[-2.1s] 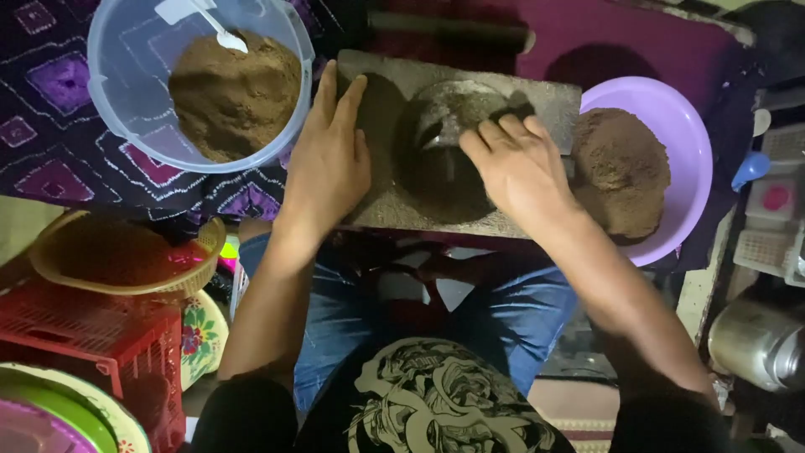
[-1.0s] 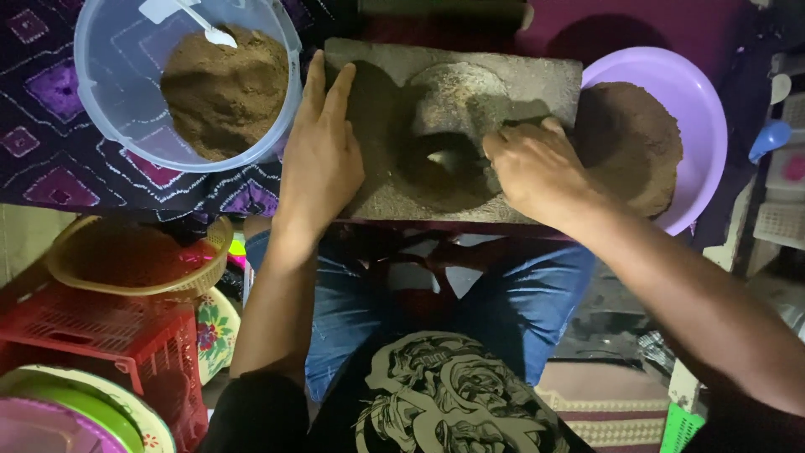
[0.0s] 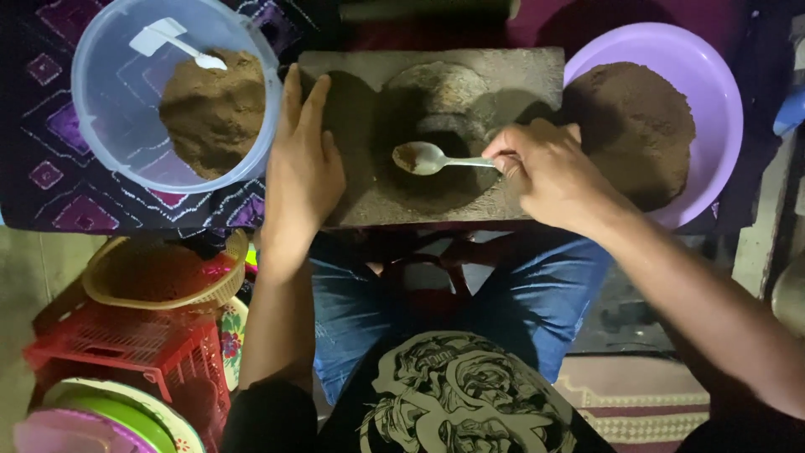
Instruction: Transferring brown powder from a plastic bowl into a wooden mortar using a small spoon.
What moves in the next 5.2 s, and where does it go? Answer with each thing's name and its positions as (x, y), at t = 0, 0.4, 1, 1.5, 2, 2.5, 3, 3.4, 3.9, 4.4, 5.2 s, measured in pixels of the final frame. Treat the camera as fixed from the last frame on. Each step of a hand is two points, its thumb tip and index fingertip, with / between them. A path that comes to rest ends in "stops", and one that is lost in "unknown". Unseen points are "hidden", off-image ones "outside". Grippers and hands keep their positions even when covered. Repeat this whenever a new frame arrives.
metal spoon: (445, 160) (506, 147) (629, 163) (674, 158) (665, 148) (525, 146) (478, 141) (439, 138) (444, 135) (456, 128) (458, 161)
left hand: (323, 141)/(322, 81) (317, 138)/(318, 77) (305, 139)/(317, 75) (292, 137)/(307, 75) (304, 135)/(314, 75) (332, 131)/(335, 70) (326, 134)/(326, 73) (332, 136)/(333, 76) (335, 139)/(336, 80) (336, 139)/(339, 84) (335, 154)/(342, 97)
right hand: (510, 165)/(497, 158) (574, 159)/(566, 145) (693, 192)/(686, 180) (713, 210)/(709, 210) (703, 205)/(713, 193) (593, 169)/(589, 160) (473, 154)/(456, 150) (482, 138)/(465, 126) (497, 145)/(472, 125) (490, 131)/(497, 130) (496, 172)/(493, 166)

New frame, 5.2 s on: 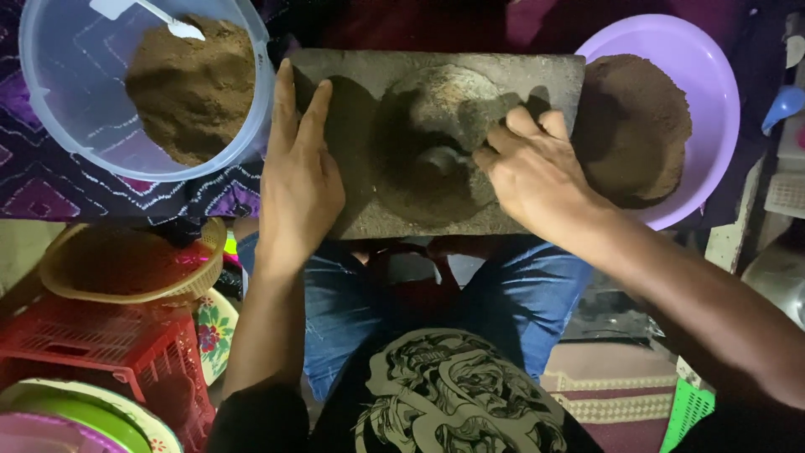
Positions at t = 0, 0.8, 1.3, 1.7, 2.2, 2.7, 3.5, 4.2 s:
metal spoon: (452, 156) (442, 177) (466, 142) (529, 131) (597, 137) (667, 158) (688, 141) (412, 128)
left hand: (317, 150)/(324, 86) (316, 140)/(324, 75) (305, 134)/(315, 68) (300, 131)/(309, 67) (293, 131)/(302, 66) (282, 129)/(293, 64) (284, 119)/(297, 53) (303, 118)/(312, 50)
right hand: (492, 169)/(488, 162) (511, 169)/(472, 167) (536, 138)/(499, 134) (605, 128)/(573, 131) (681, 146)/(649, 141) (743, 186)/(712, 167) (712, 187)/(711, 173) (469, 141)/(437, 118)

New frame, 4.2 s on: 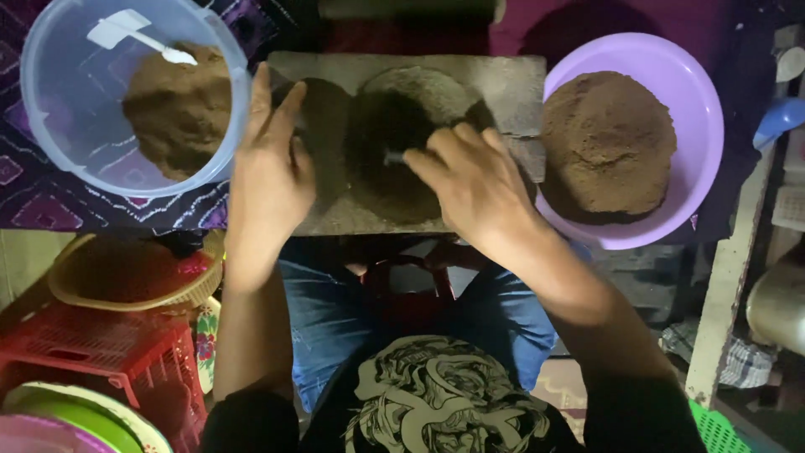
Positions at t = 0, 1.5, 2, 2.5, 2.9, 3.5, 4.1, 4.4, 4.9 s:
metal spoon: (395, 157) (421, 134) (435, 149) (442, 176) (442, 183) (435, 159) (426, 195) (423, 186) (501, 161)
left hand: (292, 150)/(298, 90) (301, 158)/(308, 97) (301, 155)/(308, 100) (303, 163)/(311, 107) (302, 167)/(310, 109) (302, 166)/(312, 109) (301, 168)/(308, 109) (297, 168)/(305, 108) (288, 161)/(296, 100)
right hand: (450, 168)/(418, 147) (462, 149)/(440, 121) (486, 171)/(484, 179) (489, 177)/(471, 170) (498, 186)/(470, 179) (470, 169)/(476, 174) (468, 186)/(451, 191) (472, 176)/(451, 182) (570, 157)/(539, 159)

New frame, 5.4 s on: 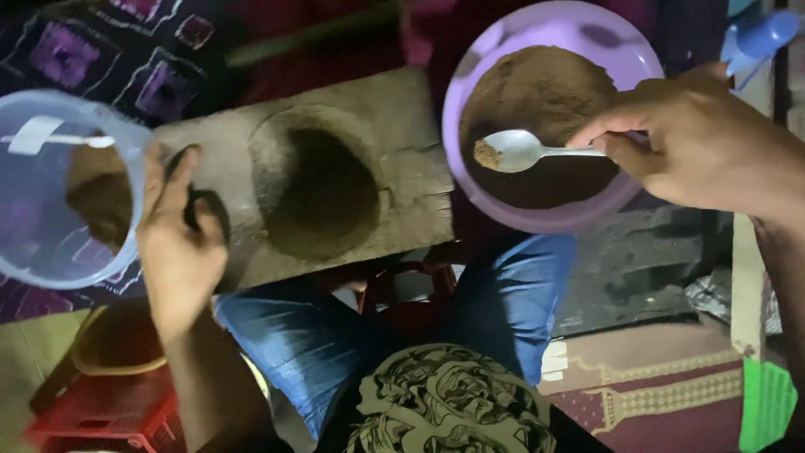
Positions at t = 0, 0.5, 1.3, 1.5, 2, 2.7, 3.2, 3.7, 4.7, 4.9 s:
metal spoon: (541, 151) (594, 137) (608, 165) (617, 162) (547, 163) (569, 151) (572, 160) (584, 144) (595, 132) (586, 137)
left hand: (200, 215)/(193, 152) (177, 217)/(173, 157) (388, 249)/(410, 244) (388, 249)/(415, 226) (387, 245)/(413, 216) (366, 294)/(379, 287) (436, 275)/(457, 264) (481, 186)/(488, 173) (471, 178)/(474, 167) (471, 178)/(475, 169)
right hand: (615, 143)/(582, 145) (632, 181)/(624, 149) (622, 216)/(627, 205) (619, 205)/(622, 196) (577, 193)/(571, 184) (604, 177)/(600, 166) (612, 179)/(598, 171) (612, 172)/(597, 171) (612, 173)/(597, 167) (600, 165)/(587, 164)

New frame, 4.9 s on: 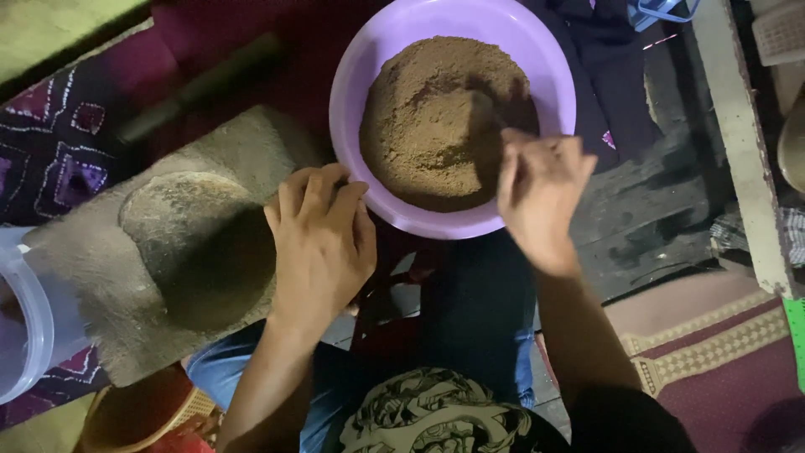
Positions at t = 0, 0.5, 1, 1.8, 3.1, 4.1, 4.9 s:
metal spoon: (492, 118) (464, 125) (471, 125) (491, 126) (504, 77) (515, 110) (447, 197)
right hand: (513, 144)/(504, 145) (501, 168)/(489, 167) (505, 148)/(492, 147) (519, 159)/(511, 163) (543, 103)/(532, 103) (533, 155)/(532, 143) (463, 223)/(457, 211)

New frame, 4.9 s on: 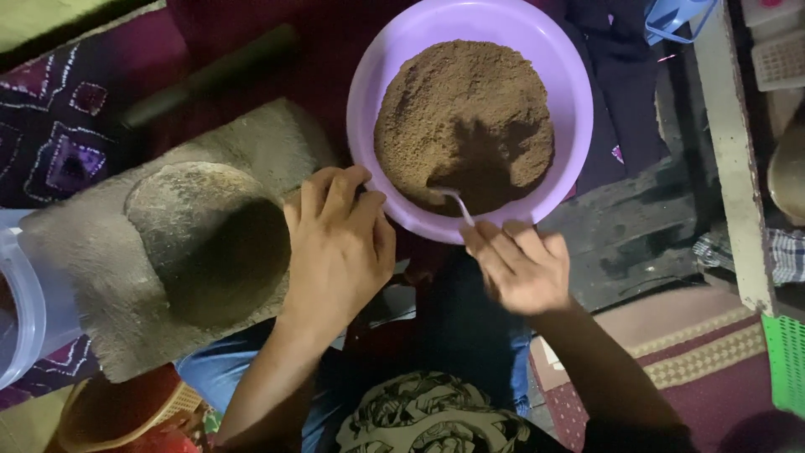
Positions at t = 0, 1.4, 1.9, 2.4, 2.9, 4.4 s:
metal spoon: (458, 200) (491, 149) (488, 143) (522, 69) (544, 109) (508, 181)
right hand: (472, 227)/(468, 215) (515, 187)/(495, 170) (512, 172)/(507, 165) (538, 97)/(537, 86) (554, 178)/(555, 164) (547, 196)/(542, 189)

